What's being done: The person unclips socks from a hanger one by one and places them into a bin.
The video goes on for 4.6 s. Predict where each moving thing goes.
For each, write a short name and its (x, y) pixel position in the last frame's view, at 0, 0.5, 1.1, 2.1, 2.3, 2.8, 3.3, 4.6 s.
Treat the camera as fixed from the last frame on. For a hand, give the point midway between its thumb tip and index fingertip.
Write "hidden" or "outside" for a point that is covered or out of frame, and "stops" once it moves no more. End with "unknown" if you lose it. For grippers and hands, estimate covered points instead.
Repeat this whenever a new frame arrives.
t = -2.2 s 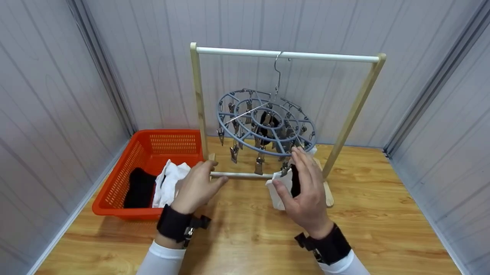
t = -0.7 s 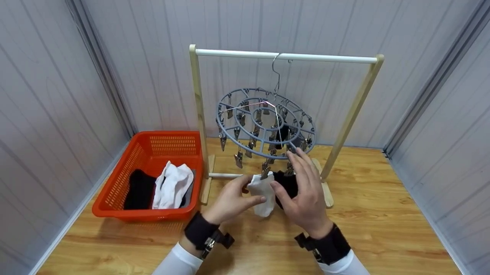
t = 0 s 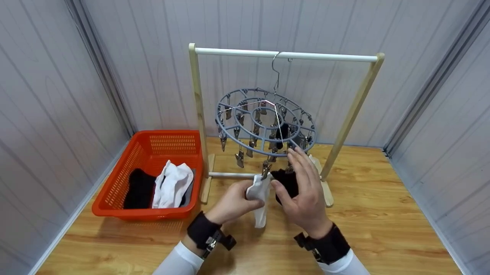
white sock: (260, 200) (261, 201) (265, 204) (267, 208) (267, 208) (266, 208) (266, 207) (256, 207)
left hand: (260, 195) (260, 202) (264, 204) (266, 206) (266, 206) (266, 205) (265, 204) (255, 199)

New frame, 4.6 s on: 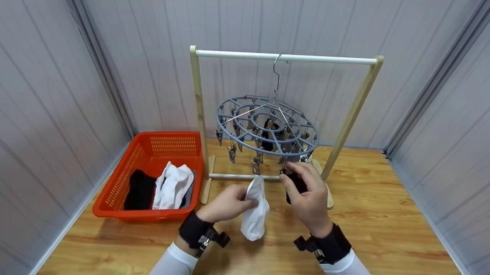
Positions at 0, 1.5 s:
white sock: (256, 209) (190, 172)
left hand: (255, 201) (186, 160)

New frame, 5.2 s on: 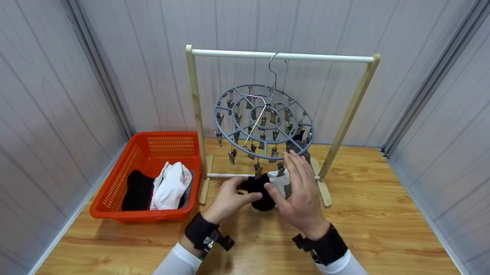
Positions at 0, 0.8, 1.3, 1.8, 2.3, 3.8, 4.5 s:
black sock: (260, 192) (262, 206) (264, 210) (266, 211) (266, 211) (265, 211) (251, 207)
left hand: (256, 186) (261, 196) (266, 201) (271, 204) (272, 204) (269, 207) (257, 202)

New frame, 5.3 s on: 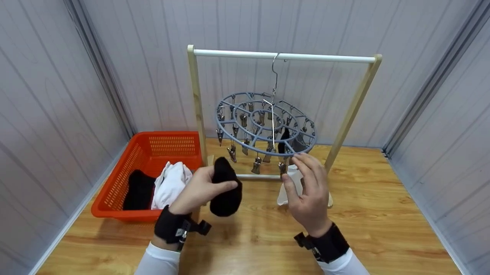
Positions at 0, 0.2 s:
black sock: (225, 188) (214, 181)
left hand: (231, 181) (218, 173)

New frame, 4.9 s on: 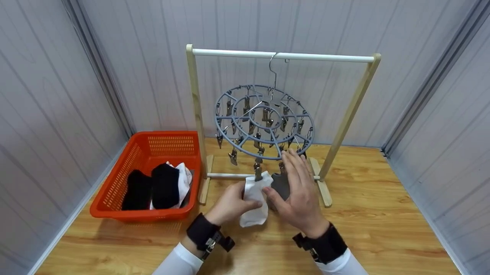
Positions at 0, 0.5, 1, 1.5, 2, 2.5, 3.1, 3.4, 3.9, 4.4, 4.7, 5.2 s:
white sock: (256, 199) (257, 202) (260, 204) (262, 208) (263, 208) (263, 207) (265, 210) (265, 210) (265, 212) (259, 215) (256, 212) (249, 205)
left hand: (257, 195) (259, 204) (261, 207) (265, 209) (266, 207) (266, 207) (268, 210) (268, 210) (267, 213) (259, 211) (257, 209) (250, 201)
right hand: (272, 170) (271, 172) (269, 173) (268, 171) (272, 168) (274, 167) (276, 169) (277, 170) (276, 172) (278, 168) (279, 168) (283, 168)

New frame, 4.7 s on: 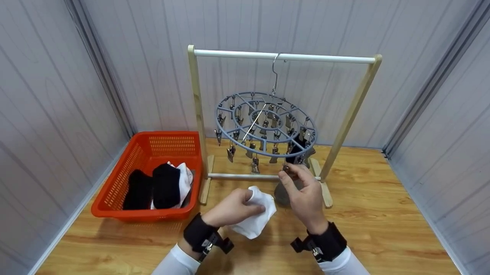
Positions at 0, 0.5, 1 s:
white sock: (256, 212) (250, 205) (233, 195)
left hand: (258, 209) (251, 201) (234, 188)
right hand: (279, 168) (283, 168) (294, 160)

